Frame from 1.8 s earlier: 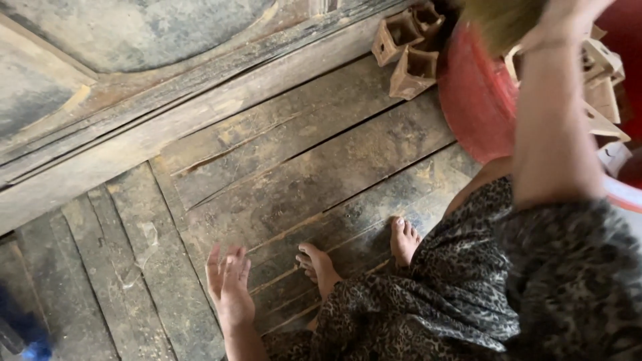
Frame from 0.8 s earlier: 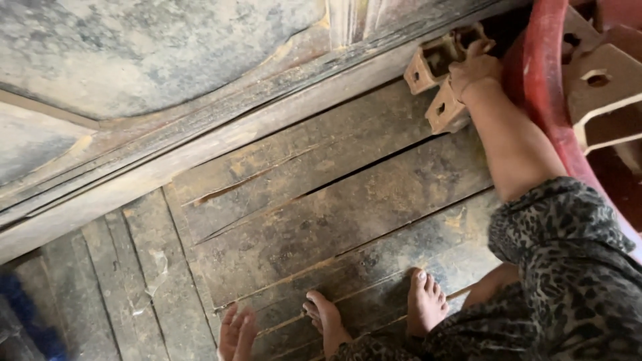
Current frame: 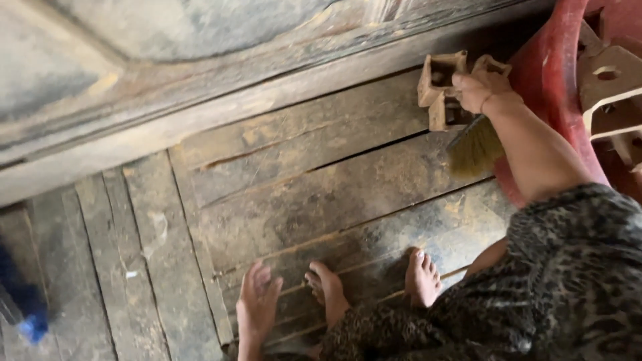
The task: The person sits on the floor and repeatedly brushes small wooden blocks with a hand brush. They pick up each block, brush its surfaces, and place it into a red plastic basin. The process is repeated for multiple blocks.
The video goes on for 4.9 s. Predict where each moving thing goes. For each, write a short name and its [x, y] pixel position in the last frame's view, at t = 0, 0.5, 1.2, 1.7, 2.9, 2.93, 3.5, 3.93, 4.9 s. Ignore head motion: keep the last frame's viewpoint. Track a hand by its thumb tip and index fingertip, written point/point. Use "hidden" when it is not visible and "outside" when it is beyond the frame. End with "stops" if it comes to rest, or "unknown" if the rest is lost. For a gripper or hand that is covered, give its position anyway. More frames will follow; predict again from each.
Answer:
hand brush with straw bristles: [473, 142] [419, 157] [391, 225] [449, 118] [368, 168] [366, 163] [319, 185] [308, 205] [340, 222]
hollow wooden block with keyhole: [447, 112] [361, 166] [369, 155] [356, 163] [265, 248] [271, 254] [279, 252] [283, 280] [254, 270]
hollow wooden block with keyhole: [492, 70] [427, 161] stops
hollow wooden block with keyhole: [441, 78] [381, 107] [376, 99] stops
left hand: [277, 279]/[260, 263] [287, 291]/[272, 264] [360, 164]/[366, 173] [343, 179]/[338, 174] [264, 247]/[224, 231] [265, 252]/[225, 234] [314, 240]/[230, 233] [307, 253]/[229, 226] [300, 241]/[206, 257]
right hand: [468, 96]/[456, 85] [392, 119]/[400, 89] [392, 240]/[401, 230] [459, 140]/[464, 127] [371, 179]/[386, 178] [372, 166]/[383, 169] [332, 197]/[335, 181] [326, 220]/[332, 206] [360, 210]/[368, 202]

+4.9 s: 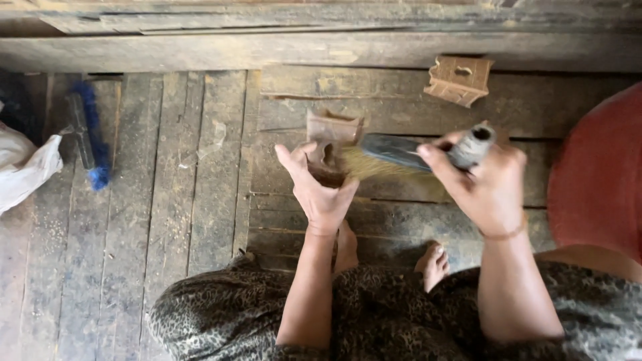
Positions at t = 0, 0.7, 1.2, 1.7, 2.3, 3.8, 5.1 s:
hand brush with straw bristles: [401, 155] [436, 123] [404, 135] [440, 136] [428, 232] [449, 110] [397, 126]
hollow wooden block with keyhole: [332, 143] [330, 157] [345, 154] [335, 144] [396, 167] hidden hidden
hollow wooden block with keyhole: [501, 144] [501, 144] [501, 144] [501, 144] [501, 144] [360, 112] [357, 155]
left hand: [353, 168]/[273, 147] [312, 175]/[323, 155] [322, 168]/[341, 153] [309, 165]/[338, 143] [377, 187]/[389, 154] [352, 123]/[348, 112] [384, 157]/[326, 128]
right hand: [426, 148]/[435, 146] [451, 143]/[464, 139] [423, 141]/[430, 143] [444, 145]/[454, 145] [467, 170]/[474, 143] [458, 131]/[465, 129] [414, 142]/[417, 134]

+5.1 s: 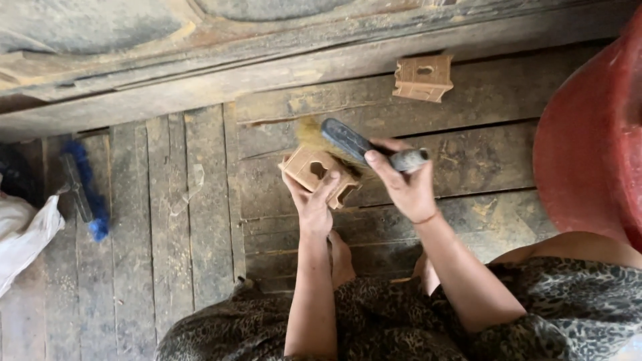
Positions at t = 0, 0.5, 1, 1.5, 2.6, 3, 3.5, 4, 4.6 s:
hand brush with straw bristles: [349, 143] [370, 167] [355, 150] [427, 137] [612, 91] [417, 108] [369, 118] [356, 140] [223, 191]
hollow wooden block with keyhole: [319, 175] [309, 193] [301, 172] [332, 203] outside hidden hidden hidden hidden
hollow wooden block with keyhole: [423, 78] [423, 78] [423, 78] [423, 78] [421, 88] [359, 92] [274, 140] [224, 155] [198, 228]
left hand: [346, 173]/[288, 155] [305, 194]/[290, 176] [271, 175]/[297, 159] [330, 219]/[311, 146] [408, 94]/[399, 101] [351, 116]/[346, 110] [257, 155]/[270, 142] [224, 185]/[218, 182] [208, 236]/[168, 215]
right hand: [367, 156]/[369, 147] [391, 154]/[396, 154] [409, 139]/[415, 146] [423, 133]/[435, 141] outside [435, 122]/[447, 122] [382, 137]/[391, 137] [362, 147]/[381, 144] [258, 200]/[258, 186]

